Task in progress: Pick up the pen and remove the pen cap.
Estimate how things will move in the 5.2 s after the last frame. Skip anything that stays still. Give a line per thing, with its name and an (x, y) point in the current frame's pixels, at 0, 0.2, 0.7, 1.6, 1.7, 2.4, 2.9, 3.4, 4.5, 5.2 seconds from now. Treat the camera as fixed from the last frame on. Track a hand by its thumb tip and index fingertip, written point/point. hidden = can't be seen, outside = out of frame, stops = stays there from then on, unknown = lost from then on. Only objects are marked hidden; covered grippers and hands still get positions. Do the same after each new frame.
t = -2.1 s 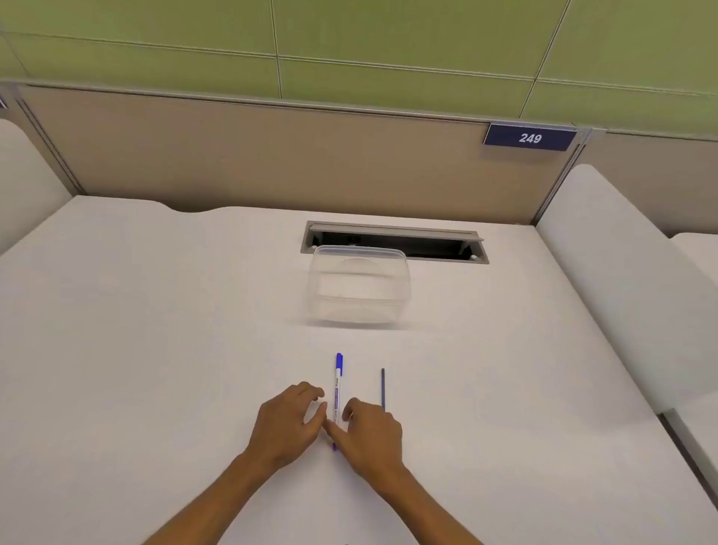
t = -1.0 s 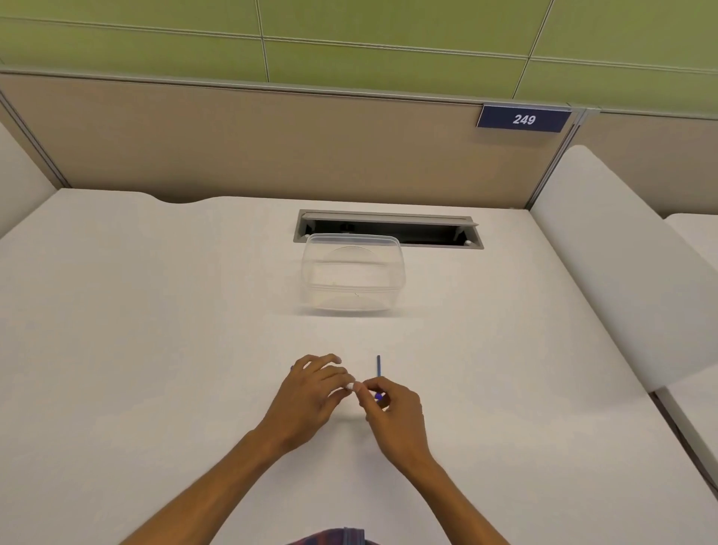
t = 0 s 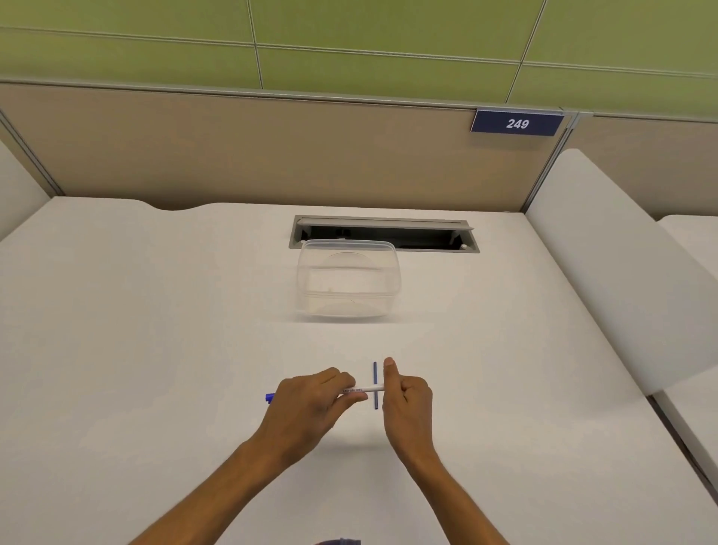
white marker pen with blue cap: (331, 392) (328, 393) (350, 390) (349, 383) (349, 384) (313, 370) (326, 375) (306, 367) (303, 360) (300, 361)
left hand: (361, 397)/(349, 396) (361, 390)/(347, 399) (358, 388)/(341, 413) (354, 381)/(349, 397) (355, 384)/(351, 398) (348, 375)/(338, 377) (347, 376)/(340, 389) (339, 373)/(329, 378) (335, 368)/(330, 371) (333, 369)/(331, 371)
right hand: (388, 359)/(399, 404) (387, 353)/(401, 402) (385, 341)/(387, 391) (384, 338)/(392, 379) (387, 342)/(392, 375) (384, 338)/(395, 394) (384, 350)/(390, 387) (374, 351)/(373, 398) (374, 348)/(371, 389) (378, 347)/(368, 378)

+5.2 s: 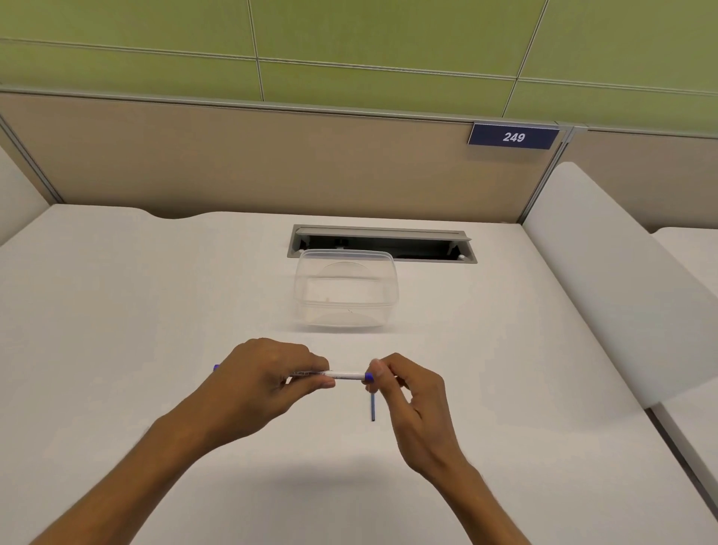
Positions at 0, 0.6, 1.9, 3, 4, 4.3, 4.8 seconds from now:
left hand: (329, 382)/(327, 383) (325, 374)/(320, 382) (324, 373)/(318, 377) (329, 385)/(318, 378) (324, 374)/(317, 379) (322, 375)/(314, 375) (321, 372)/(311, 378)
right hand: (375, 359)/(364, 390) (361, 367)/(355, 385) (369, 351)/(356, 398) (364, 360)/(360, 400) (361, 366)/(356, 384) (362, 359)/(356, 384) (357, 367)/(351, 381)

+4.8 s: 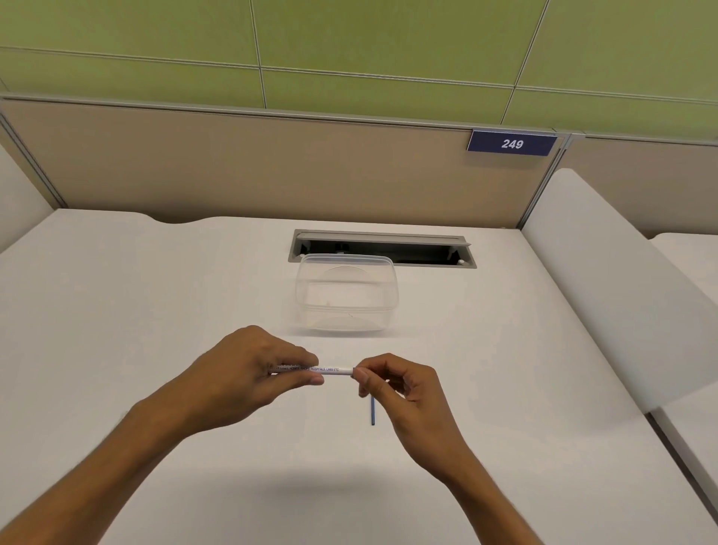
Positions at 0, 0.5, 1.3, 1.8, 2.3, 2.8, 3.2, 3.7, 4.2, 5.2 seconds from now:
right hand: (357, 370)/(352, 384) (358, 362)/(359, 397) (363, 358)/(362, 397) (355, 372)/(354, 375) (357, 366)/(354, 383) (359, 350)/(358, 383) (358, 367)/(358, 363) (367, 353)/(358, 383) (368, 360)/(362, 385) (371, 357)/(366, 363)

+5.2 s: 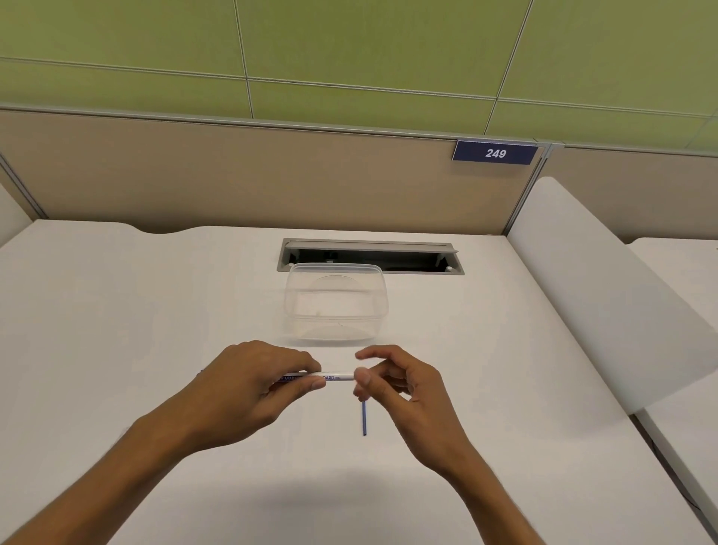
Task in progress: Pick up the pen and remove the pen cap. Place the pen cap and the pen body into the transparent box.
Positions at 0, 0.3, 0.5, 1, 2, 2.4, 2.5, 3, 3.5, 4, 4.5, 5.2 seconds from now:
white marker pen with blue cap: (283, 376) (281, 376) (280, 376) (280, 377) (280, 375) (281, 375) (280, 376) (277, 375) (272, 372) (262, 380) (229, 371) (209, 382)
short blue pen end plug: (356, 376) (356, 374) (360, 374) (357, 376) (356, 374) (358, 378) (356, 377) (352, 375) (358, 374) (348, 388) (342, 396) (327, 408)
left hand: (320, 380)/(314, 389) (319, 379)/(313, 389) (319, 380)/(311, 390) (319, 381)/(313, 388) (319, 380)/(313, 386) (320, 381)/(316, 386) (318, 382)/(316, 386) (316, 378)/(314, 384) (311, 377)/(311, 380) (300, 386)/(298, 389) (269, 368)/(266, 376) (248, 379)/(246, 387)
right hand: (361, 368)/(356, 375) (360, 366)/(357, 389) (357, 377)/(354, 379) (361, 368)/(357, 397) (358, 375)/(354, 381) (361, 367)/(356, 389) (359, 366)/(356, 393) (357, 378)/(354, 380) (364, 382)/(361, 376) (360, 389)/(354, 388) (352, 404)/(349, 405) (329, 414)/(334, 426)

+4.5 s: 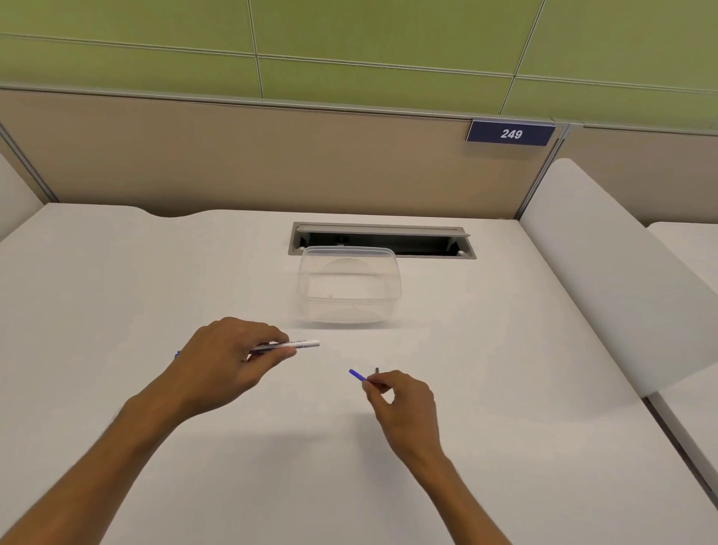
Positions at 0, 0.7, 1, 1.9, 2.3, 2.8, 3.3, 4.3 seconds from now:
white marker pen with blue cap: (251, 349) (232, 360) (236, 361) (328, 363) (358, 353) (353, 352) (309, 384) (317, 360)
short blue pen end plug: (359, 376) (343, 389) stops
left hand: (290, 347)/(286, 355) (269, 357)/(267, 366) (275, 358)/(271, 367) (335, 344)/(337, 338) (330, 349)/(339, 350) (293, 399)/(278, 377) (275, 422)/(263, 386) (275, 422)/(263, 386)
right hand: (368, 384)/(365, 385) (344, 394)/(348, 406) (340, 392)/(348, 405) (340, 379)/(313, 392) (385, 354)/(379, 362) (346, 358)/(342, 359) (308, 390)/(309, 382) (311, 371)/(311, 371)

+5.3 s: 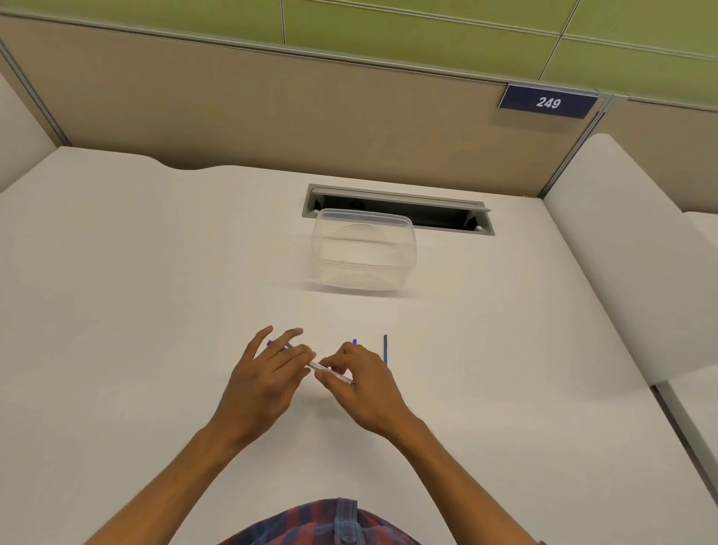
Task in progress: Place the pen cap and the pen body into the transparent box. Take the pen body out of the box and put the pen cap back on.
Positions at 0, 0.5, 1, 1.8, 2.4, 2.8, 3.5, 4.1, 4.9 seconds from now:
white marker pen with blue cap: (309, 363) (253, 365) (250, 365) (265, 351) (268, 352) (275, 348) (291, 338) (292, 339) (302, 344)
thin dark blue ink refill: (385, 352) (385, 352) (385, 352) (385, 352) (385, 352) (387, 346) (375, 331) (368, 337) (378, 334)
thin dark blue ink refill: (299, 353) (299, 353) (308, 332) (351, 264) stops
left hand: (302, 369)/(308, 359) (247, 367)/(248, 364) (238, 361)/(247, 360) (254, 352)/(261, 351) (255, 357)/(263, 353) (268, 350)/(273, 345) (277, 341)/(289, 335) (282, 342)/(293, 339) (289, 346)/(300, 344)
right hand: (315, 366)/(314, 367) (309, 353)/(310, 348) (319, 332)/(320, 334) (369, 225)/(372, 220) (390, 335)/(393, 336) (390, 353)/(391, 357) (381, 336)/(377, 334) (374, 340)/(367, 338) (381, 335)/(372, 327)

